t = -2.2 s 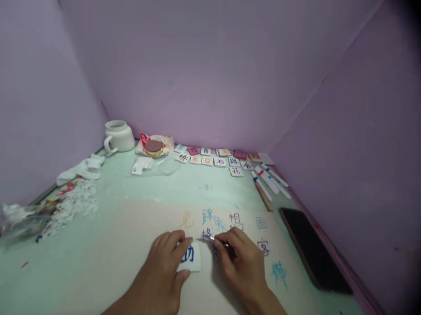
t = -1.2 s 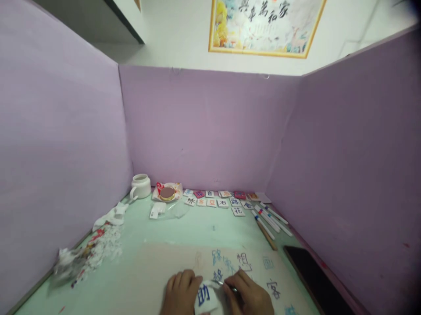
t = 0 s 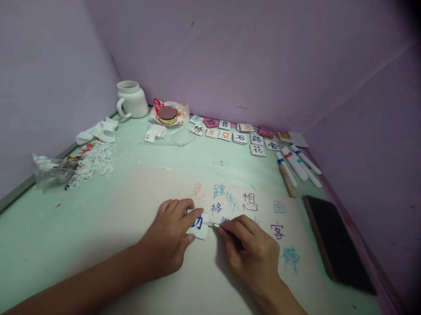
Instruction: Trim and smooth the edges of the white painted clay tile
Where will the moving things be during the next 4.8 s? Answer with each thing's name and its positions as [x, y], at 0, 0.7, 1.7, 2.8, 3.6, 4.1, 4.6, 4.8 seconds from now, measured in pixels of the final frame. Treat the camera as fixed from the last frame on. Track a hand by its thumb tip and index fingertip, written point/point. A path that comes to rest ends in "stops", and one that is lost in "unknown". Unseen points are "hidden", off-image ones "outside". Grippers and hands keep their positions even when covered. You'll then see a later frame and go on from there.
white clay tile with blue character 助: [197, 224] [198, 224] [194, 223] [210, 249] [210, 253] [206, 255] stops
silver craft knife: [230, 233] [229, 241] [234, 228] [250, 273] [250, 265] [248, 275] stops
left hand: [188, 232]/[204, 214] [189, 232]/[202, 214] [186, 233]/[194, 212] [203, 262]/[195, 254] [204, 274]/[198, 258] [200, 270]/[184, 259] [196, 253]/[175, 256] [196, 252]/[176, 257]
right hand: [225, 228]/[220, 230] [225, 236]/[222, 239] [234, 223]/[229, 227] [222, 272]/[229, 243] [221, 271]/[224, 242] [221, 272]/[226, 244] [222, 277]/[224, 247] [222, 282]/[224, 247]

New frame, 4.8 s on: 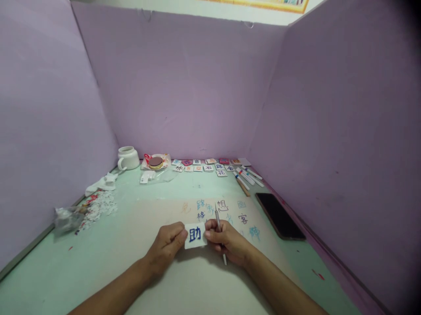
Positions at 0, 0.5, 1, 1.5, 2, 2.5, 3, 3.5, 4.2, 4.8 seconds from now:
silver craft knife: [220, 234] [227, 219] [221, 228] [216, 234] [217, 230] [215, 239] [218, 230] [218, 231] [214, 235] [216, 236]
left hand: [188, 230]/[177, 245] [186, 234]/[180, 236] [190, 250]/[192, 235] [189, 248]/[192, 230] [189, 244]/[197, 227] [190, 244]/[195, 230] stops
right hand: [203, 235]/[207, 231] [218, 216]/[215, 226] [217, 218]/[215, 218] [214, 217]/[209, 217] [217, 230]/[209, 229] [215, 237]/[209, 241] [215, 227]/[212, 230] [217, 229]/[210, 229] [217, 233]/[206, 234] [214, 230]/[208, 232]

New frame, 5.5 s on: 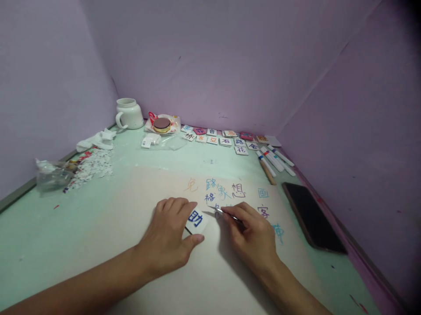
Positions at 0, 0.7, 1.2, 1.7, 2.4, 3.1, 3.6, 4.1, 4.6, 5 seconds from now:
silver craft knife: [232, 218] [226, 226] [232, 214] [225, 221] [224, 220] [229, 219] [227, 217] [226, 222] [226, 221] [232, 215]
left hand: [194, 232]/[197, 208] [192, 230]/[201, 212] [188, 231]/[202, 212] [194, 228]/[202, 212] [189, 227]/[202, 211] [194, 225]/[196, 205] [190, 225]/[198, 210] [189, 224]/[200, 211] stops
right hand: [228, 214]/[221, 211] [220, 220]/[214, 221] [226, 210]/[220, 210] [222, 213]/[214, 214] [223, 213]/[216, 215] [224, 215]/[219, 215] [222, 212]/[217, 213] [222, 218]/[216, 218] [224, 215]/[216, 216] [228, 212]/[223, 212]

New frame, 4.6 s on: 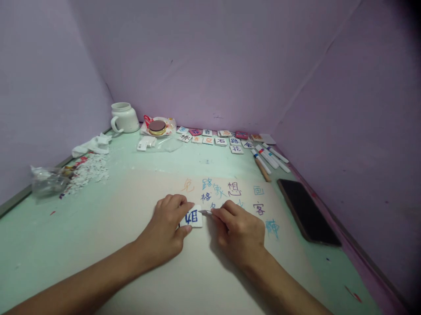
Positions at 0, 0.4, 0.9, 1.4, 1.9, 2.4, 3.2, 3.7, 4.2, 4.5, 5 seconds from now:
white clay tile with blue character 助: [191, 218] [192, 216] [190, 216] [190, 216] [189, 219] [186, 216] [186, 210] stops
silver craft knife: [222, 220] [227, 213] [222, 215] [219, 220] [222, 211] [238, 189] [219, 195] [223, 198] [221, 200] [222, 205] [223, 205]
left hand: [187, 224]/[197, 211] [184, 223]/[196, 202] [185, 226]/[195, 202] [186, 226]/[192, 206] [182, 228]/[191, 208] [184, 230]/[190, 204] [182, 225]/[189, 198] [185, 223]/[190, 204] stops
right hand: [219, 214]/[212, 215] [223, 210]/[218, 210] [220, 213]/[215, 212] [216, 217]/[211, 218] [226, 212]/[219, 212] [220, 186]/[217, 189] [205, 195]/[202, 201] [206, 202]/[200, 205] [203, 204]/[198, 206] [203, 208]/[199, 210] [204, 208]/[201, 213]

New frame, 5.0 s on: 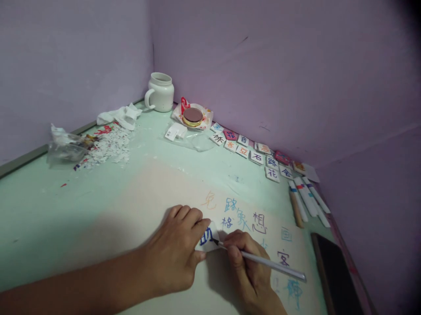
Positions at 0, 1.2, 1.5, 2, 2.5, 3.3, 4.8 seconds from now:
silver craft knife: [259, 260] [259, 249] [257, 248] [270, 252] [262, 263] [259, 274] [256, 278]
left hand: [202, 250]/[212, 232] [198, 247]/[211, 231] [199, 247]/[211, 231] [209, 262]/[213, 226] [200, 250]/[210, 233] stops
right hand: [231, 248]/[225, 253] [239, 241]/[228, 244] [234, 239]/[225, 243] [245, 240]/[234, 247] [229, 249]/[223, 248] [227, 255]/[222, 260] [224, 256]/[219, 259]

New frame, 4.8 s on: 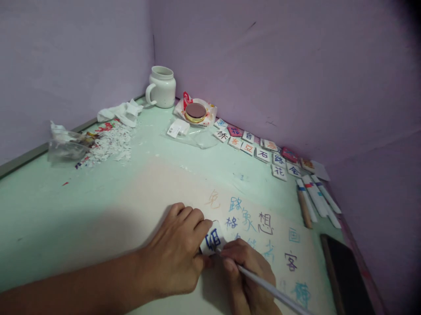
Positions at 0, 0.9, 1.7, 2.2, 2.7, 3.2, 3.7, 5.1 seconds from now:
silver craft knife: [263, 283] [271, 272] [282, 252] [267, 256] [258, 249] [242, 252] [237, 250] [233, 249]
left hand: [203, 250]/[213, 235] [204, 251]/[214, 234] [195, 244]/[222, 226] [199, 252]/[221, 225] [202, 250]/[217, 224] [198, 245]/[213, 224] [196, 244]/[215, 224] [196, 241]/[213, 225]
right hand: [229, 258]/[223, 262] [236, 254]/[229, 257] [251, 238]/[245, 236] [250, 246]/[245, 223] [255, 243]/[248, 233] [242, 248]/[230, 245] [238, 241]/[226, 242] [230, 240]/[224, 247]

